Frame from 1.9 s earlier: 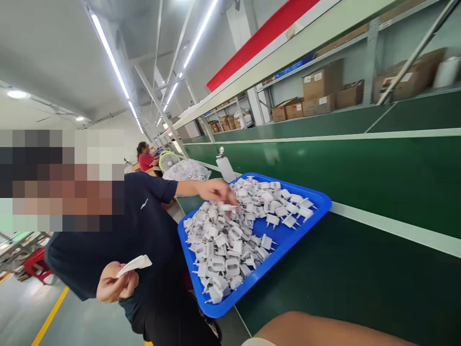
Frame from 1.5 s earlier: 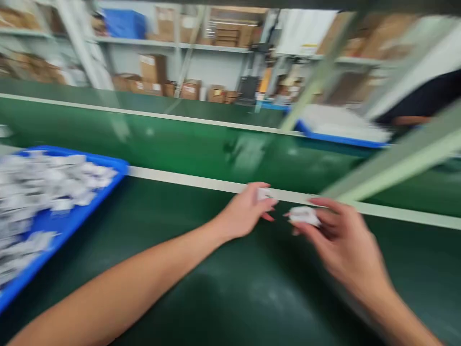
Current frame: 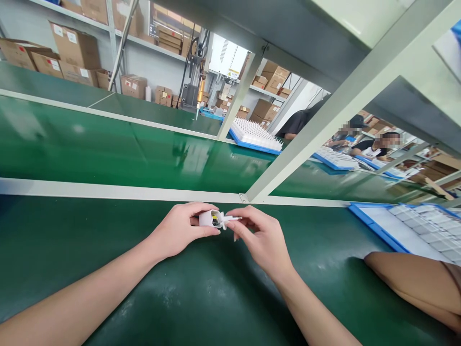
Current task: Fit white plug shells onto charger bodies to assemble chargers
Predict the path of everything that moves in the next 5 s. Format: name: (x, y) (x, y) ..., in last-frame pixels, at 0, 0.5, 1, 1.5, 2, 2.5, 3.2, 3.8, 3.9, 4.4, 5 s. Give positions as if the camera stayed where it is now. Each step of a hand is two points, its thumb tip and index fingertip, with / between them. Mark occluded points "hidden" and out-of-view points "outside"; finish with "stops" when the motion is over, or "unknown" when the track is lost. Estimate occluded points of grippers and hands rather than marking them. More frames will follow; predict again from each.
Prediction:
white charger body with circuit board: (210, 219) (208, 221) (209, 224) (208, 224) (217, 236) (218, 239) (215, 230) (211, 223) (215, 225) (214, 230) (213, 232)
left hand: (221, 231)/(219, 213) (222, 234)/(222, 217) (223, 235)/(221, 219) (222, 234)/(221, 223) (226, 230)/(220, 211) (230, 240)/(216, 213) (227, 239)/(213, 211) (227, 236)/(215, 208) (228, 243)/(222, 212) (222, 241)/(217, 214) (224, 232)/(221, 217)
right hand: (226, 220)/(226, 218) (228, 221)/(225, 222) (227, 221)/(223, 227) (227, 220)/(221, 224) (223, 251)/(240, 204) (209, 247)/(217, 220) (223, 246)/(216, 225) (230, 236)/(214, 229) (237, 241)/(217, 251) (287, 205)/(275, 237) (278, 211)/(252, 219)

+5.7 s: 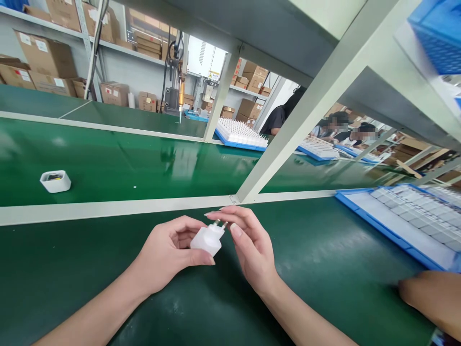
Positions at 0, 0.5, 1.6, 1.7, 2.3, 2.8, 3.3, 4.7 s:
white charger body with circuit board: (204, 243) (196, 244) (292, 202) (270, 184) (274, 180) (322, 238) (381, 290) hidden
white two-pin plug shell: (215, 232) (218, 245) (292, 193) (288, 190) (275, 179) (303, 204) (398, 286) hidden
white charger body with circuit board: (55, 182) (55, 182) hidden hidden hidden (165, 183) (144, 283) (135, 273)
left hand: (219, 253)/(210, 231) (204, 246)/(206, 226) (168, 175)/(154, 157) (175, 177)/(159, 163) (162, 180)/(160, 178) (171, 186)/(171, 177) (173, 292)/(165, 239) outside
right hand: (233, 222)/(224, 210) (199, 259)/(203, 235) (293, 185)/(298, 196) (305, 187)/(301, 196) (268, 181)/(271, 176) (313, 243)/(313, 239) (276, 226)/(267, 217) (126, 300)/(129, 247)

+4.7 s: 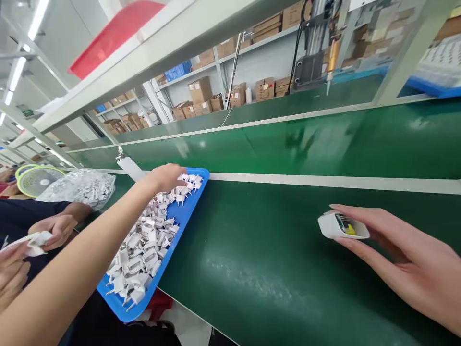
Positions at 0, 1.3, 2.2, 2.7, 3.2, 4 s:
white charger body with circuit board: (343, 227) (330, 253) stops
white two-pin plug shell: hidden hidden (393, 232) (426, 244) (422, 231) (429, 232)
right hand: (334, 242)/(321, 213) (375, 219)/(367, 212) (419, 266)/(449, 223) (409, 254)/(445, 210) (406, 248)/(429, 211) (408, 250)/(419, 217)

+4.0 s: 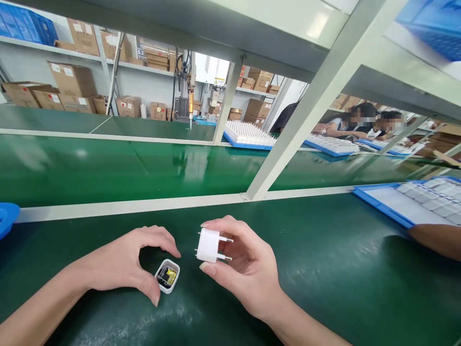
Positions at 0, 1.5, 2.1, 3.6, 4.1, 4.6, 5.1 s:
white charger body with circuit board: (167, 276) (169, 273) (169, 272) (169, 277) (169, 277) (169, 277) (178, 252)
white two-pin plug shell: (209, 245) (203, 263) (198, 257) (209, 264) (202, 257) (202, 234) (190, 243)
left hand: (162, 303)/(178, 259) (172, 302)/(179, 271) (171, 302)/(178, 273) (216, 267)/(204, 264) (202, 255)/(201, 254) (166, 302)/(184, 245) (189, 264)/(185, 251)
right hand: (198, 268)/(204, 232) (192, 293)/(194, 244) (197, 241)/(192, 250) (212, 239)/(201, 245) (192, 280)/(201, 246) (194, 247)/(196, 227) (188, 248)/(183, 234)

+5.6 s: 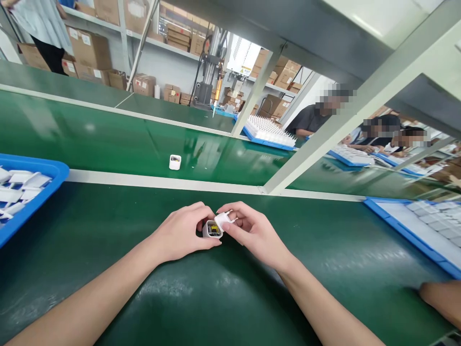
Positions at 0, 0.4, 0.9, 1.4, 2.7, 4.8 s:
white charger body with circuit board: (212, 230) (208, 227) (206, 228) (206, 228) (353, 219) hidden
white two-pin plug shell: (223, 221) (214, 223) (214, 224) (214, 225) (366, 217) hidden
left hand: (219, 240)/(210, 229) (219, 240)/(207, 229) (220, 239)/(206, 227) (220, 240)/(205, 227) (219, 233)/(217, 227) outside
right hand: (220, 222)/(218, 215) (211, 222)/(217, 229) (219, 221)/(219, 228) (218, 221)/(217, 227) (363, 214)/(367, 221) outside

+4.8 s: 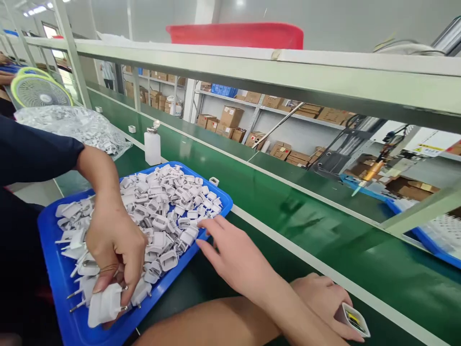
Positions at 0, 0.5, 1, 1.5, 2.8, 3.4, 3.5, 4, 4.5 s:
white charger body with circuit board: (353, 320) (363, 334) (370, 343) outside outside outside outside outside outside
left hand: (200, 263)/(195, 293) (205, 266)/(191, 281) outside/(357, 336) outside outside outside/(369, 339) outside/(370, 342) outside outside

